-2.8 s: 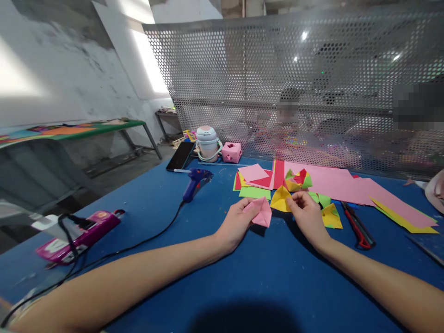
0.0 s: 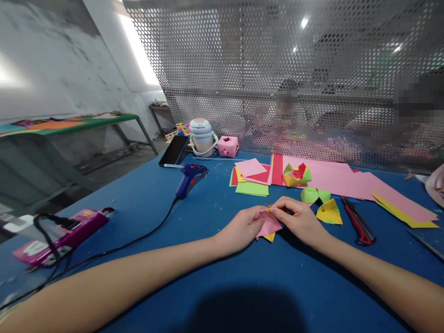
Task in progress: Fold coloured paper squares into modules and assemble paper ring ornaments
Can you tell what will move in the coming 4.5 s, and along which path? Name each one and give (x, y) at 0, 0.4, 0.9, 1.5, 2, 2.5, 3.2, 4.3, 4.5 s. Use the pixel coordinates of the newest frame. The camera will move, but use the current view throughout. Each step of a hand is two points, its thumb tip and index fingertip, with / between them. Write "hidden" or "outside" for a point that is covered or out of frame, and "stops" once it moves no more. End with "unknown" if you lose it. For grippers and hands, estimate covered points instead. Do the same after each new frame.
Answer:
pink folded paper module: (268, 225) (264, 222) (263, 219) (262, 221) (264, 223) (265, 222) (263, 222) (259, 213) (258, 214)
yellow folded paper module: (271, 236) (270, 230) (269, 226) (265, 209) (262, 209) (275, 224) (272, 226) (264, 221) (263, 221)
left hand: (266, 220)/(274, 224) (265, 216)/(271, 214) (264, 211)/(270, 215) (259, 216)/(267, 216) (262, 214)/(263, 219) (260, 212)/(256, 221) (258, 217)/(260, 218) (258, 206)/(263, 204) (260, 205)/(268, 207)
right hand: (273, 209)/(274, 218) (270, 214)/(271, 219) (272, 211)/(279, 219) (270, 215)/(270, 220) (267, 213)/(270, 226) (272, 209)/(263, 209) (272, 211)/(271, 216) stops

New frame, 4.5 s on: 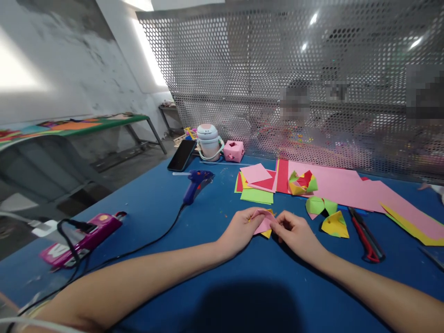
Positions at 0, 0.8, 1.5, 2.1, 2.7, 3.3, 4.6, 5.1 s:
pink folded paper module: (263, 224) (266, 226) (237, 243) (186, 221) (215, 217) (219, 220) stops
yellow folded paper module: (267, 232) (267, 237) (232, 262) (193, 232) (221, 225) (224, 230) stops
blue hot glue gun: (198, 179) (198, 179) (201, 180) (228, 193) (233, 227) stops
left hand: (265, 215)/(272, 217) (263, 223)/(270, 223) (222, 236)/(236, 231) (186, 223)/(197, 214) (215, 217)/(223, 215) (215, 222)/(226, 219) stops
right hand: (271, 222)/(277, 231) (274, 228)/(276, 233) (196, 189)/(201, 184) (226, 206)/(224, 204) (242, 238)/(236, 234) (242, 236)/(241, 238) (246, 236)/(247, 241) (245, 236)/(246, 240)

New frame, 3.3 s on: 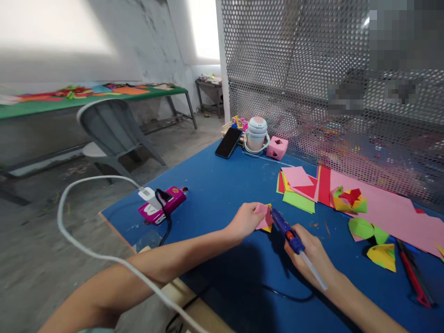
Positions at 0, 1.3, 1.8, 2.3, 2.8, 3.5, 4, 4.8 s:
pink folded paper module: (264, 216) (265, 217) (264, 218) (265, 217) (265, 218) (263, 215) (268, 229) (276, 256)
yellow folded paper module: (268, 227) (269, 228) (268, 228) (269, 228) (269, 229) (268, 224) (272, 241) (284, 271)
blue hot glue gun: (287, 231) (288, 231) (287, 231) (291, 231) (289, 232) (305, 220) (298, 218) (298, 218)
left hand: (261, 217)/(269, 216) (261, 219)/(271, 217) (262, 218)/(270, 218) (262, 219)/(271, 217) (262, 219)/(271, 218) (264, 217)/(269, 213) (275, 231)/(274, 225) (276, 241)/(277, 248)
right hand: (289, 239)/(288, 241) (291, 240)/(292, 245) (291, 240)/(292, 245) (291, 240)/(293, 245) (292, 241)/(294, 246) (296, 227)/(299, 234) (312, 244)/(326, 258) (284, 245)/(287, 254)

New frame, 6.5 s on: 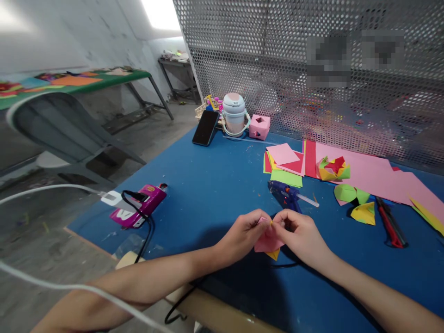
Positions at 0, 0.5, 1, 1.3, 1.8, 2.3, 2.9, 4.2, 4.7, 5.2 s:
pink folded paper module: (268, 240) (265, 235) (271, 234) (267, 223) (267, 231) (268, 247) (268, 253) (267, 244) (267, 239) (266, 235)
yellow folded paper module: (273, 253) (271, 245) (276, 226) (279, 215) (271, 243) (268, 262) (267, 267) (274, 252) (275, 248) (273, 244)
left hand: (271, 219)/(271, 234) (264, 217)/(265, 226) (270, 220)/(266, 228) (263, 219)/(256, 217) (270, 216)/(271, 228) (278, 232)/(271, 246) (281, 239)/(274, 254) (273, 225)/(269, 245) (270, 218)/(278, 232) (267, 223)/(270, 227)
right hand: (274, 224)/(275, 230) (274, 222)/(274, 230) (276, 226)/(269, 219) (277, 218)/(277, 214) (275, 218)/(273, 219) (270, 224)/(266, 230) (269, 229)/(267, 235) (273, 225)/(267, 224) (275, 224)/(272, 222) (272, 221)/(272, 218)

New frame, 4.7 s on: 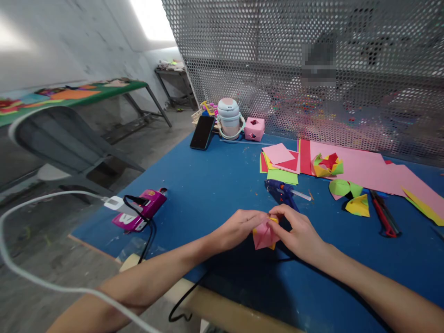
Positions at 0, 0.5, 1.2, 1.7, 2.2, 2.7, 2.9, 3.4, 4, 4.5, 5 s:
pink folded paper module: (264, 235) (264, 232) (262, 222) (262, 224) (263, 221) (264, 223) (262, 223) (259, 226) stops
yellow folded paper module: (273, 242) (271, 239) (262, 208) (264, 210) (258, 208) (259, 208) (258, 207) (250, 231) (251, 231) (269, 228) (269, 229)
left hand: (266, 214)/(275, 228) (265, 220)/(268, 224) (267, 214)/(264, 214) (263, 217)/(262, 219) (263, 216)/(263, 215) (266, 210)/(271, 211) (265, 210)/(267, 206) (265, 207)/(263, 216) (266, 208)/(268, 217) (267, 209)/(265, 218) (267, 210)/(265, 218)
right hand: (272, 220)/(269, 219) (269, 218)/(269, 215) (271, 215)/(277, 227) (275, 212)/(273, 221) (272, 213)/(272, 220) (273, 213)/(272, 218) (272, 214)/(272, 220) (268, 216)/(267, 223) stops

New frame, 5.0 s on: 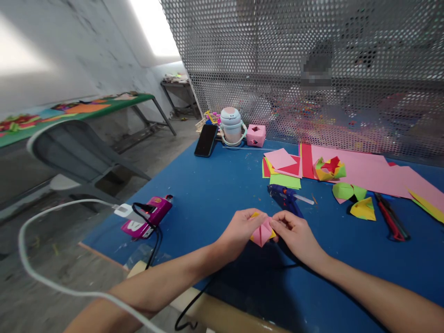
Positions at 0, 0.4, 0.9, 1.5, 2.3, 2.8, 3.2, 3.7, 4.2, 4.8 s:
pink folded paper module: (262, 232) (262, 233) (264, 238) (266, 234) (263, 224) (258, 215) (254, 209) (256, 212) stops
yellow folded paper module: (273, 234) (273, 235) (272, 237) (263, 219) (270, 229) (259, 205) (255, 200) (259, 204) stops
blue hot glue gun: (282, 195) (282, 195) (282, 195) (282, 195) (282, 195) (285, 196) (289, 205) (280, 214) stops
left hand: (270, 214)/(268, 223) (270, 216)/(269, 223) (267, 220)/(271, 229) (267, 221)/(269, 218) (267, 220)/(264, 217) (262, 217)/(258, 210) (254, 211)/(253, 204) (256, 212)/(255, 207) stops
right hand: (271, 220)/(271, 228) (270, 220)/(271, 228) (273, 223)/(274, 232) (276, 221)/(277, 230) (278, 219)/(277, 222) (284, 205)/(285, 195) (283, 212)/(284, 208) (278, 220)/(283, 221) (278, 220)/(288, 225) (278, 219)/(290, 225)

